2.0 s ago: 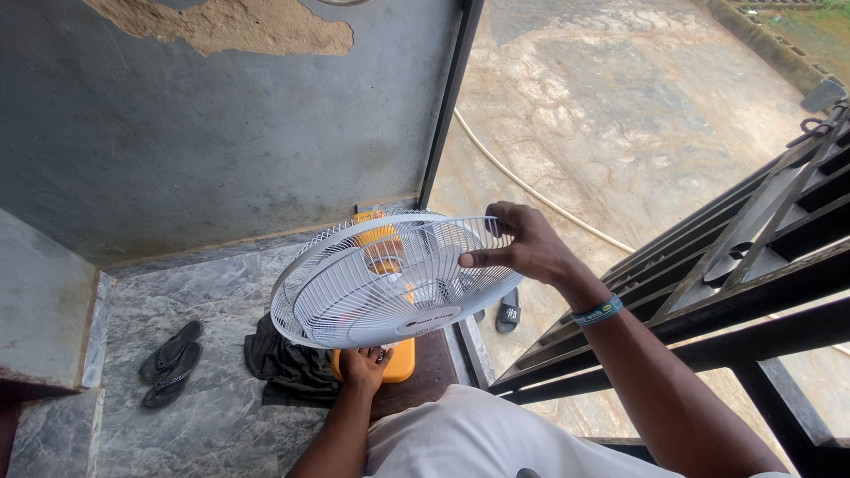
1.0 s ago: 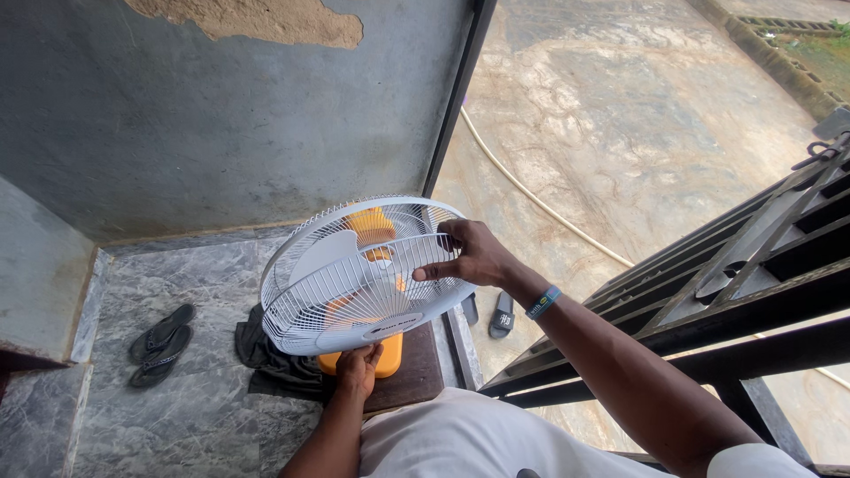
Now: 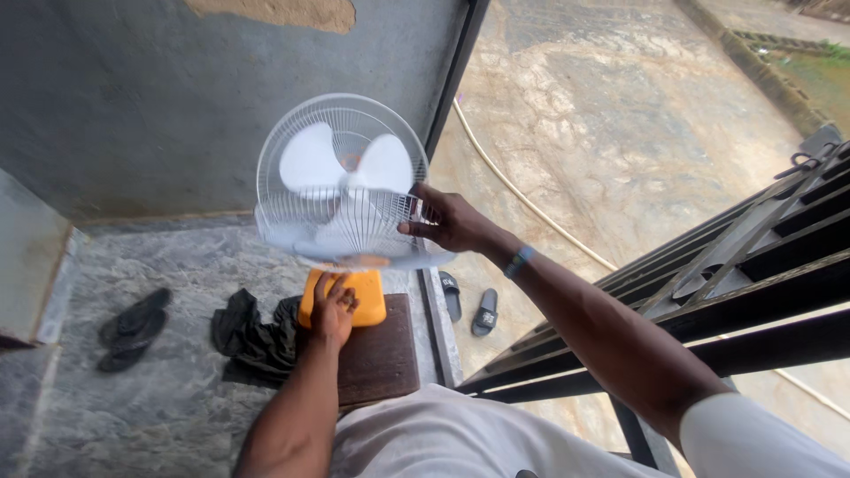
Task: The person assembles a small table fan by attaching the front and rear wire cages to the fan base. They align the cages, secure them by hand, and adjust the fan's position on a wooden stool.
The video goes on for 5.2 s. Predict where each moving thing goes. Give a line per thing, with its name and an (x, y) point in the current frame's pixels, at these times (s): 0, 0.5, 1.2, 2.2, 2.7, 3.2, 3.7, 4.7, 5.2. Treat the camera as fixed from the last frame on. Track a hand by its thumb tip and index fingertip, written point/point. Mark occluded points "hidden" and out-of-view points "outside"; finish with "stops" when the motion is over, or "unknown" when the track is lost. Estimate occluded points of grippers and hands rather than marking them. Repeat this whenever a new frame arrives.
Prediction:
white wire front fan grille: (352, 235) (315, 237) (333, 263) (216, 192) outside outside outside outside (12, 166)
orange table fan with white blades and rear cage: (345, 199) (221, 255) (221, 255) (221, 255) (221, 255) (222, 232) (229, 228) (212, 198) (285, 184)
left hand: (330, 281)/(334, 274) (95, 316)/(147, 215) outside unknown
right hand: (403, 229)/(408, 200) (352, 277)/(367, 261) (335, 256)/(355, 235) (219, 179)/(240, 166) outside/(1, 131) (252, 252)/(268, 252) (250, 259)/(265, 261) (240, 263)/(243, 261) (282, 278)/(283, 270)

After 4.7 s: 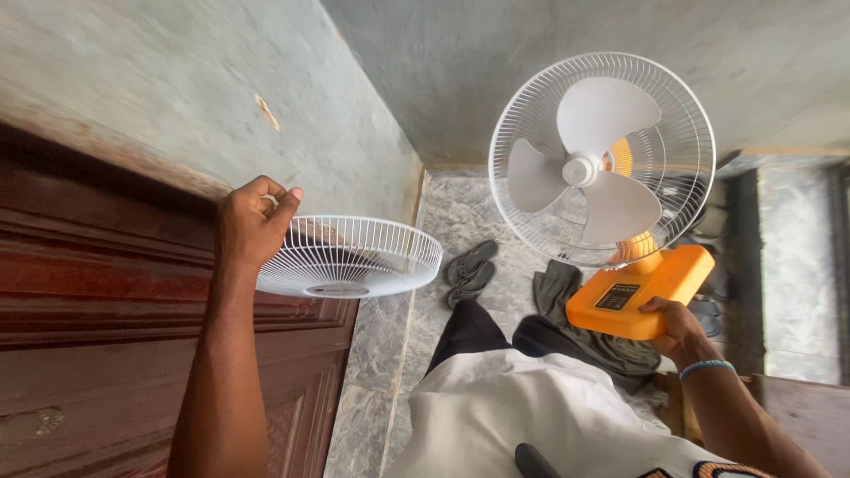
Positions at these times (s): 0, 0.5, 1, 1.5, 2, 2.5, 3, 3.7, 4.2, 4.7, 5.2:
white wire front fan grille: (345, 258) (531, 296) outside outside outside outside outside outside outside outside outside
orange table fan with white blades and rear cage: (611, 193) outside outside outside outside outside outside outside outside outside outside
left hand: (298, 192)/(283, 210) (600, 206)/(549, 43) outside outside outside outside outside outside outside outside outside
right hand: (642, 304)/(635, 291) (801, 428)/(776, 386) outside outside outside outside outside outside outside outside unknown

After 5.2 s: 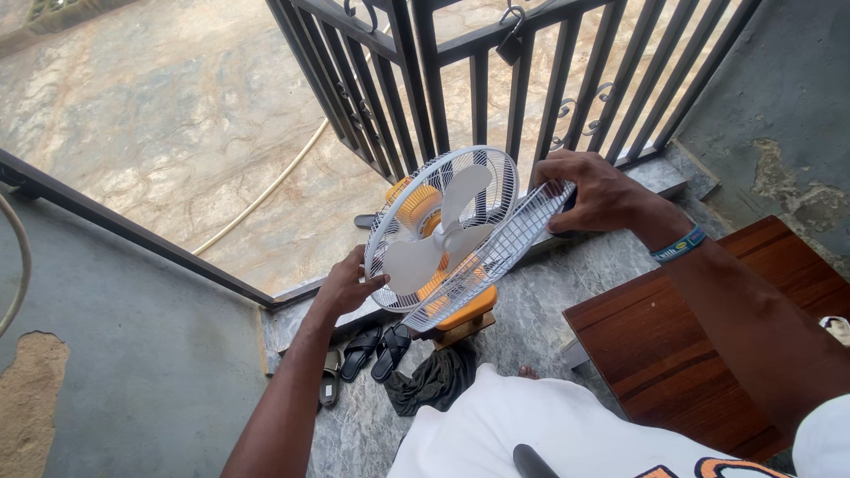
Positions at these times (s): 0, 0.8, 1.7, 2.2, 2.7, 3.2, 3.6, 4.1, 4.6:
white wire front fan grille: (489, 259) (456, 247) (449, 246) (439, 250) (453, 253) stops
left hand: (387, 280)/(376, 254) (388, 275)/(390, 269) (370, 311)/(383, 292) (362, 314)/(373, 300) (365, 306)/(365, 286) (368, 301)/(363, 284) (413, 293)/(366, 278) (419, 296)/(368, 277) (425, 299)/(369, 282)
right hand: (545, 227)/(550, 199) (520, 209)/(503, 181) (491, 206)/(487, 169) (476, 213)/(481, 163) (491, 216)/(483, 161) (492, 218)/(479, 174) (487, 229)/(478, 172) (489, 233)/(486, 172) (486, 226)/(484, 171)

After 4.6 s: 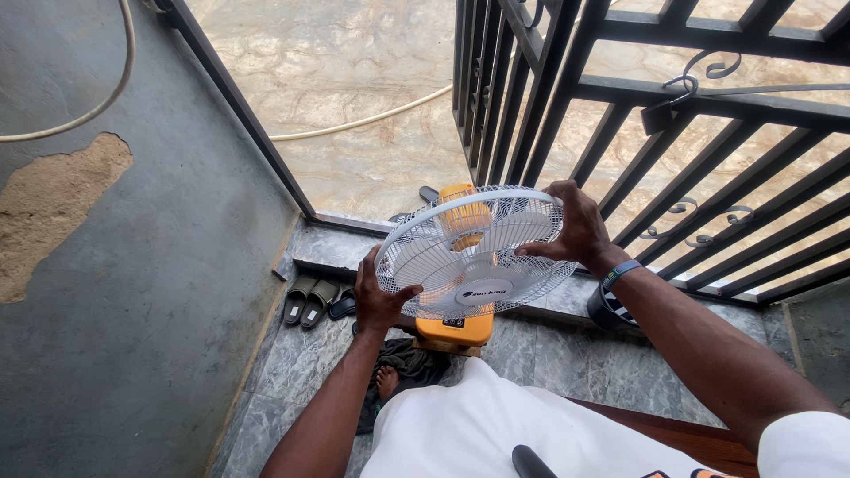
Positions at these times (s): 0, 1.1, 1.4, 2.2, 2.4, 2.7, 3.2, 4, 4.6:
white wire front fan grille: (475, 260) (482, 254) (482, 254) (495, 265) (496, 265) (499, 264) (498, 261) (516, 265) (504, 279)
orange table fan with white blades and rear cage: (465, 252) (467, 248) (466, 248) (475, 257) (474, 256) (476, 256) (475, 253) (495, 256) (493, 268)
left hand: (426, 289)/(381, 246) (424, 300)/(378, 249) (425, 302)/(383, 253) (427, 313)/(390, 265) (424, 311)/(390, 264) (426, 312)/(393, 260) (429, 309)/(394, 248) (487, 244)/(479, 202) (562, 214)/(584, 212)
right hand: (519, 250)/(545, 195) (577, 235)/(575, 228) (591, 238)/(576, 232) (548, 282)/(514, 263) (539, 281)/(507, 262) (539, 283)/(507, 263) (539, 279)/(520, 260) (573, 279)/(542, 251) (570, 292)/(539, 270)

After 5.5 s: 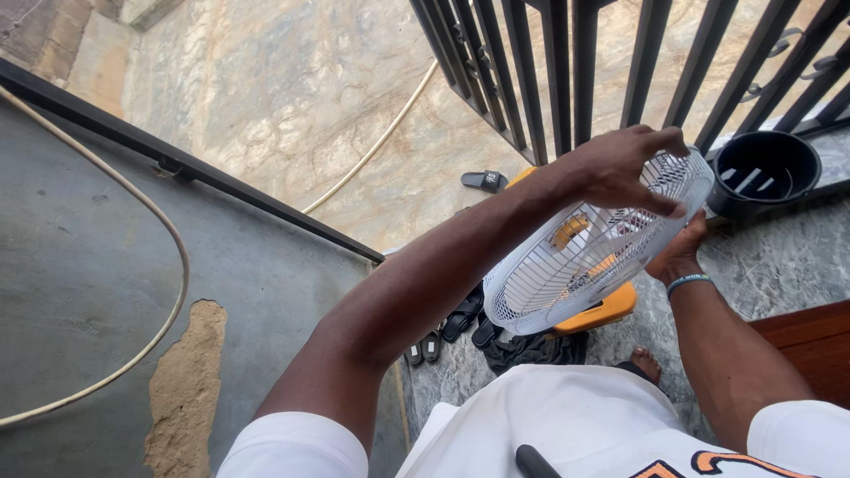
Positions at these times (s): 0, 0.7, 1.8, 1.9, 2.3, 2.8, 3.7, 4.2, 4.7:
white wire front fan grille: (602, 246) (598, 248) (614, 268) (619, 267) (591, 251) (597, 237) (609, 250) stops
orange table fan with white blades and rear cage: (582, 239) (578, 242) (574, 233) (569, 229) (562, 239) (566, 236) (579, 243) (584, 243) (589, 244)
left hand: (670, 200)/(679, 156) (642, 211)/(668, 134) (621, 332)/(648, 228) (627, 328)/(664, 230) (595, 268)/(629, 182) (614, 238)/(647, 154) (641, 240)/(651, 162) (665, 237)/(657, 165) (613, 202)/(595, 174)
right hand: (698, 199)/(658, 180) (709, 204)/(672, 183) (656, 247)/(606, 222) (654, 246)/(603, 221) (651, 252)/(608, 236) (659, 244)/(620, 228) (673, 250)/(642, 229) (679, 254)/(646, 230) (682, 258)/(641, 236)

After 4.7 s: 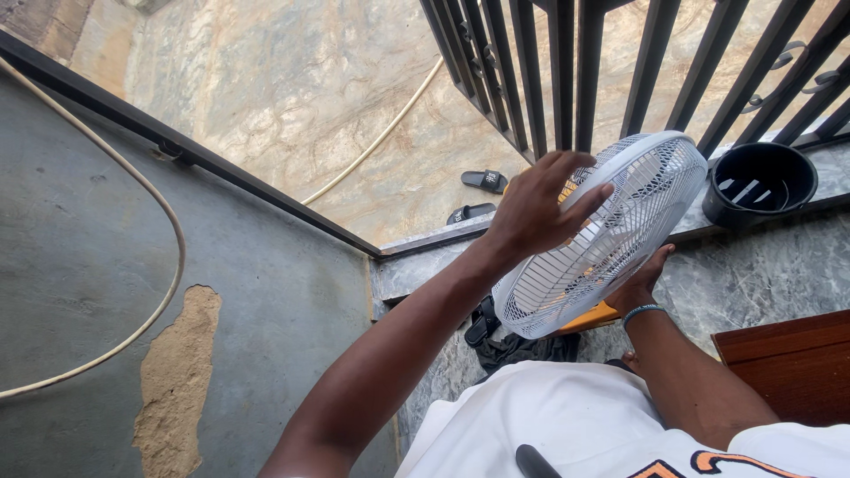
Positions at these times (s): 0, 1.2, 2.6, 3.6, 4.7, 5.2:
white wire front fan grille: (607, 239) (608, 233) (600, 235) (601, 242) (608, 249) (607, 256)
orange table fan with white blades and rear cage: (582, 232) (574, 226) (564, 231) (568, 237) (571, 241) (568, 245)
left hand: (609, 192)/(591, 163) (537, 253)/(517, 205) (540, 307)/(510, 263) (559, 310)/(532, 256) (556, 313)/(526, 267) (556, 314)/(523, 268)
right hand: (672, 247)/(632, 225) (661, 244)/(616, 223) (651, 231)/(628, 216) (665, 232)/(621, 226) (679, 238)/(636, 234) (681, 240)/(637, 233)

